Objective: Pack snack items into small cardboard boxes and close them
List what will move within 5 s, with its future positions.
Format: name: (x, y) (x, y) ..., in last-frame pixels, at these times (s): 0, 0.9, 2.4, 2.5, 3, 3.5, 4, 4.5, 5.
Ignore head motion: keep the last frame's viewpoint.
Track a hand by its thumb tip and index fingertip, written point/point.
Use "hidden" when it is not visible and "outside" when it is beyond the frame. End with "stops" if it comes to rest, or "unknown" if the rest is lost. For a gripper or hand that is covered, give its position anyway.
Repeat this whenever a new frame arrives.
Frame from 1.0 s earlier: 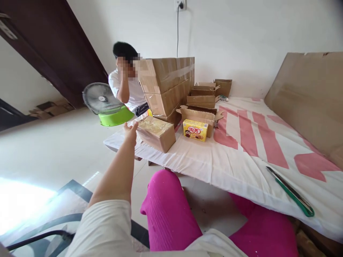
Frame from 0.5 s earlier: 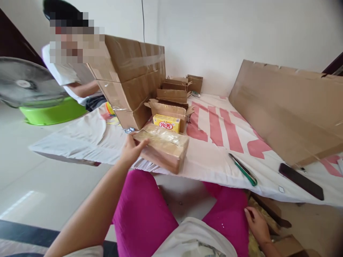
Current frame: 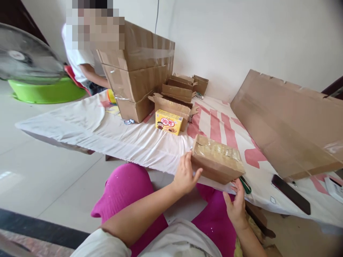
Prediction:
green utility knife: (245, 185) (245, 185) (253, 145) (231, 146) (213, 143) (234, 153) (256, 160) (255, 155) (243, 181)
left hand: (200, 169)/(192, 152) (191, 154)/(191, 151) (197, 164)/(203, 158) (196, 164)/(203, 158) (196, 163)/(203, 157) (196, 163)/(203, 157) (196, 164)/(204, 157) (193, 161)/(197, 151) (186, 155)/(190, 150)
right hand: (225, 192)/(237, 179) (226, 187)/(237, 177) (251, 155)/(258, 145) (239, 155)/(238, 143) (228, 148)/(217, 142) (250, 155)/(236, 151) (278, 163)/(259, 156) (259, 163)/(259, 153) (243, 174)/(242, 171)

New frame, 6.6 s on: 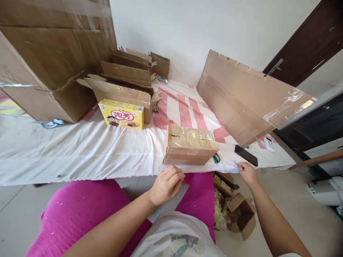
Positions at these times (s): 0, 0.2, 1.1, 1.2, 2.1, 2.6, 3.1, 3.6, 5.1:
green utility knife: (216, 157) (216, 157) (216, 157) hidden hidden hidden (218, 157) (229, 152) (223, 156)
left hand: (181, 178)/(185, 178) (167, 163)/(168, 157) (165, 158)/(159, 148) (165, 157)/(160, 147) (162, 162)/(164, 160) (164, 166)/(165, 165) (171, 166)/(167, 164) (171, 166)/(168, 163) (171, 166)/(169, 166)
right hand: (240, 166)/(237, 165) (239, 161)/(240, 164) (207, 159)/(206, 149) (202, 159)/(200, 148) (191, 167)/(196, 160) unknown

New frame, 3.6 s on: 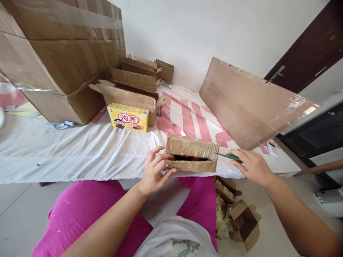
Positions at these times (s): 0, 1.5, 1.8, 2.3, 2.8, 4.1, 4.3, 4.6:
small taped cardboard box: (192, 155) (192, 153) (195, 155) (194, 155) (188, 151) (181, 148) stops
green utility knife: (232, 156) (226, 160) (223, 165) (232, 165) (223, 164) (212, 145) stops
left hand: (175, 168)/(172, 166) (174, 168)/(173, 169) (175, 169)/(174, 169) (175, 169)/(174, 170) (169, 163)/(168, 163) (164, 161)/(169, 164) (170, 169)/(169, 166) (186, 141)/(193, 132)
right hand: (233, 160)/(230, 152) (229, 162)/(234, 161) (224, 165)/(224, 161) (236, 166)/(239, 166) (222, 167)/(226, 173) (215, 148)/(213, 140) (216, 148)/(213, 141) (215, 149)/(212, 143)

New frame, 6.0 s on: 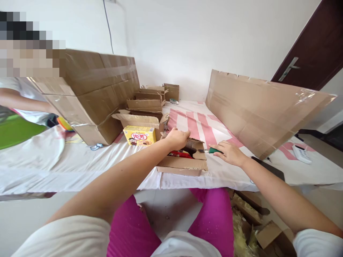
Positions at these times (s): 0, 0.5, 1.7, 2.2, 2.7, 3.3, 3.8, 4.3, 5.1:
small taped cardboard box: (183, 156) (182, 155) (196, 153) (196, 152) (187, 152) (181, 152) (183, 154) (179, 153) (177, 157)
green utility knife: (213, 151) (217, 152) hidden hidden hidden (190, 160) stops
red snack bag: (182, 154) (182, 154) (182, 154) (182, 154) (182, 154) (182, 154) (182, 154) (182, 154) (169, 157)
left hand: (187, 139)/(188, 137) (188, 137)/(188, 131) (147, 140)/(151, 140) (151, 145)/(153, 143) (159, 153)/(163, 142) (160, 155)/(161, 143) (158, 153)/(162, 142) (159, 157)/(158, 138) (156, 158)/(150, 134)
right hand: (214, 153)/(210, 145) (217, 153)/(216, 149) (218, 163)/(216, 158) (217, 162)/(216, 158) (216, 161)/(216, 156) (188, 150)/(189, 151) (204, 148)/(201, 145) (179, 152)/(173, 150) (158, 152)/(159, 149)

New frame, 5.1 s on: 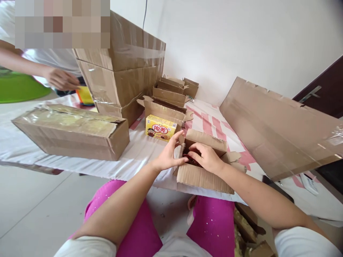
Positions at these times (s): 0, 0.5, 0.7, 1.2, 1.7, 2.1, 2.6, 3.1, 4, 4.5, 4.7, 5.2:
small taped cardboard box: (205, 163) (203, 163) (198, 165) (189, 154) (170, 140) (164, 139) (159, 135) (158, 135) (159, 134) stops
red snack bag: (193, 160) (197, 162) (202, 153) (285, 141) (220, 163) (219, 163) stops
left hand: (189, 160)/(184, 131) (184, 152)/(180, 130) (177, 144)/(179, 137) (165, 135)/(169, 133) (144, 129)/(144, 121) (187, 164)/(192, 163) (178, 160)/(170, 160) (178, 158)/(170, 159) (178, 158)/(170, 159) (177, 157)/(170, 158) (177, 156)/(170, 157) (174, 155)/(169, 156)
right hand: (189, 153)/(187, 149) (206, 170)/(207, 171) (214, 156)/(213, 157) (264, 157)/(259, 151) (219, 170)/(216, 169) (218, 170)/(214, 169) stops

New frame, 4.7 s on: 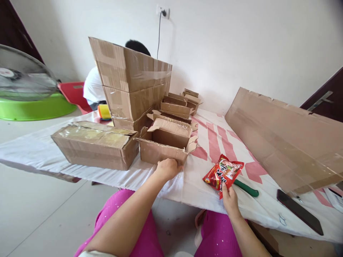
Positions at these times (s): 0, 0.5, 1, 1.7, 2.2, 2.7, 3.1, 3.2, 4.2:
small taped cardboard box: (166, 143) (165, 142) (164, 136) (168, 132) stops
red snack bag: (223, 175) (223, 175) (223, 175) (223, 175) (223, 175) (222, 175) (216, 170) (211, 167) (200, 175)
left hand: (182, 166)/(176, 167) (180, 165)/(175, 166) (177, 156)/(173, 160) (176, 156)/(176, 155) (178, 158)/(179, 154) (179, 162)/(178, 152) (193, 172)/(191, 152) (196, 176)/(191, 148) (197, 167)/(196, 169)
right hand: (223, 183)/(220, 184) (223, 183)/(220, 184) (223, 183)/(220, 183) (222, 183)/(220, 183) (222, 183)/(219, 183) (222, 183)/(219, 183) (217, 181)/(214, 181) (217, 178)/(214, 174) (211, 177)/(211, 174)

